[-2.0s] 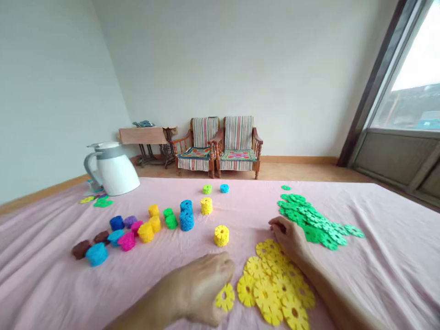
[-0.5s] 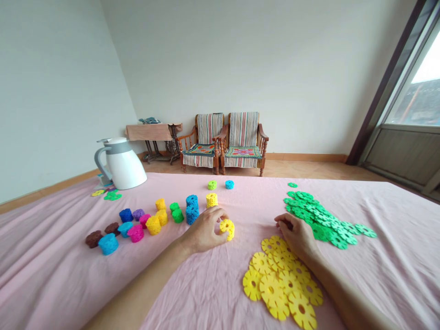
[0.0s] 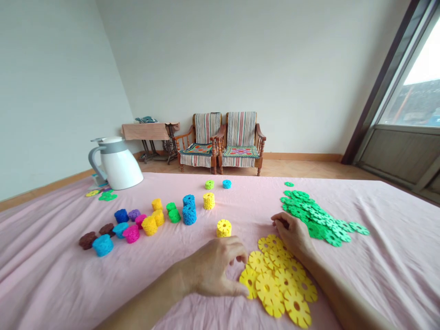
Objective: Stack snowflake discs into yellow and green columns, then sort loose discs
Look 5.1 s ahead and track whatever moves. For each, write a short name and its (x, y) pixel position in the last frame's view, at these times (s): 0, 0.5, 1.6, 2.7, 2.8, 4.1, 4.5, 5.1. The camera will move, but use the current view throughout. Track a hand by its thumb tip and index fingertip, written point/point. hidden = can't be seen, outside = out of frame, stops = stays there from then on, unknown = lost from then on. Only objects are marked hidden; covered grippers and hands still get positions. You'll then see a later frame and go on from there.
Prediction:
yellow snowflake disc: (249, 282) (242, 262) (223, 226) (214, 226) (213, 227) (225, 240) (239, 231) (224, 230)
left hand: (245, 295)/(245, 269) (244, 278)/(244, 255) (227, 235)/(226, 221) (214, 233)/(215, 225) (212, 234)/(215, 225) (227, 237)/(219, 234) (219, 229)/(215, 227) (221, 240)/(224, 226)
right hand: (277, 221)/(271, 221) (277, 221)/(271, 220) (277, 221)/(271, 220) (276, 221)/(271, 221) (276, 221)/(271, 221) (226, 253)/(221, 232) (236, 237)/(238, 226) (224, 233)/(226, 223)

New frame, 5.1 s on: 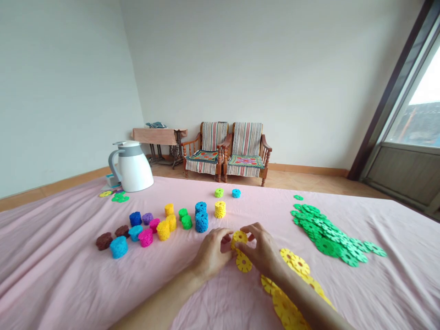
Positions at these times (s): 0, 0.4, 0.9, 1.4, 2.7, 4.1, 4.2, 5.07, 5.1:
yellow snowflake disc: (244, 262) (244, 262) (244, 262) (245, 263) (239, 238) stops
left hand: (235, 249)/(238, 236) (238, 253)/(239, 234) (237, 252)/(240, 235) (236, 253)/(234, 246) (237, 251)/(235, 248) (238, 246)/(239, 232) (238, 246)/(240, 232) (217, 253)/(227, 251) (216, 255)/(227, 254)
right hand: (239, 243)/(239, 233) (253, 244)/(245, 232) (250, 248)/(242, 237) (248, 270)/(250, 259) (248, 235)/(247, 234) (251, 247)/(241, 238) (251, 247)/(241, 238) (263, 254)/(250, 258) (264, 256)/(250, 259)

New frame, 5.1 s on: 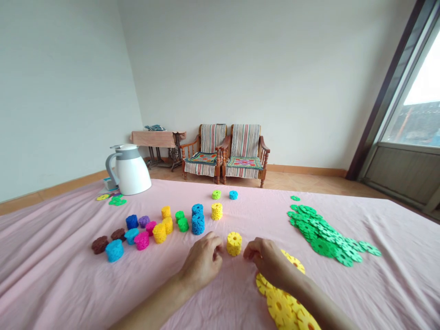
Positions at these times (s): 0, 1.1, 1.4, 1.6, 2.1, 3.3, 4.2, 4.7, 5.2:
stack of yellow snowflake discs: (234, 244) (228, 236) (222, 230) (218, 227) (218, 223) stops
pile of yellow snowflake discs: (285, 297) (285, 297) (285, 297) (285, 297) (285, 297) (262, 273) (245, 272) (250, 278) (255, 280)
yellow snowflake disc: hidden hidden hidden hidden hidden (245, 278) (219, 246) hidden hidden
yellow snowflake disc: hidden hidden hidden hidden hidden hidden (237, 276) (234, 269) (233, 268)
left hand: (211, 257)/(222, 256) (213, 266)/(226, 264) (215, 264)/(227, 264) (213, 266)/(226, 265) (212, 267)/(226, 264) (248, 298)/(257, 271) (221, 251)/(224, 245) (240, 275)/(249, 262) (230, 280)/(239, 262)
right hand: (259, 257)/(245, 261) (245, 255)/(227, 253) (238, 246)/(225, 246) (232, 242)/(221, 240) (246, 241)/(231, 236) (283, 297)/(263, 248) (269, 260)/(262, 252) (261, 266)/(251, 250) (263, 260)/(259, 252)

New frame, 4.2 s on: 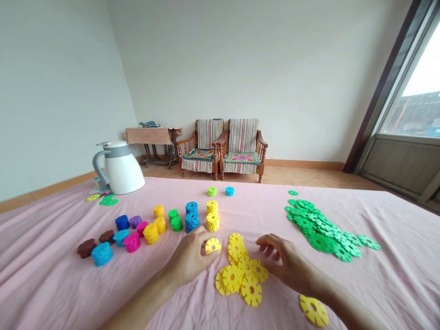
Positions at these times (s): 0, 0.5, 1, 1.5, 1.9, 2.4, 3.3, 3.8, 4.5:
pile of yellow snowflake discs: (241, 272) (246, 278) (253, 280) stops
yellow snowflake disc: (232, 277) (229, 270) (228, 268) (220, 257) hidden hidden hidden hidden hidden
yellow snowflake disc: (236, 241) (236, 241) (236, 241) (236, 241) (236, 241) (238, 245) (221, 255) (220, 257) hidden
yellow snowflake disc: hidden hidden hidden hidden hidden hidden (238, 246) (238, 244) (220, 252)
left hand: (215, 251)/(219, 244) (235, 276)/(245, 262) (224, 282)/(235, 262) (218, 266)/(227, 255) (230, 252)/(245, 247) (234, 251)/(243, 243) (218, 259)/(230, 241) (237, 255)/(243, 244) (213, 259)/(222, 248)
right hand: (266, 259)/(258, 251) (257, 266)/(247, 249) (259, 259)/(256, 250) (267, 254)/(262, 244) (267, 245)/(264, 239) (271, 243)/(263, 239) stops

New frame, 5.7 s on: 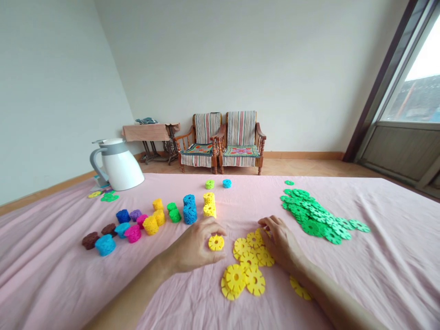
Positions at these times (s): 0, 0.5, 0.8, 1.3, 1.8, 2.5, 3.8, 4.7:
yellow snowflake disc: (236, 277) (236, 277) (217, 240) (216, 241) hidden hidden hidden hidden
yellow snowflake disc: hidden hidden (234, 278) (234, 278) (234, 278) (232, 279) (216, 240) (215, 240)
yellow snowflake disc: hidden hidden (231, 288) (231, 288) (231, 291) (224, 309) hidden hidden
left hand: (226, 259)/(228, 240) (238, 302)/(248, 273) (218, 250)/(224, 234) (216, 251)/(222, 239) (237, 298)/(238, 264) (229, 294)/(234, 269) (211, 249)/(222, 238) (247, 317)/(243, 282)

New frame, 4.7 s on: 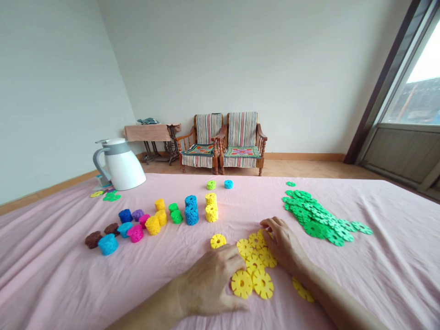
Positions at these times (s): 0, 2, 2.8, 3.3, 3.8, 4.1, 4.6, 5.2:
yellow snowflake disc: (244, 247) hidden (218, 240) (219, 240) (219, 240) (219, 240) (219, 240) hidden
yellow snowflake disc: (263, 284) (263, 284) (263, 284) (263, 284) (263, 284) (263, 284) (268, 288) (218, 240)

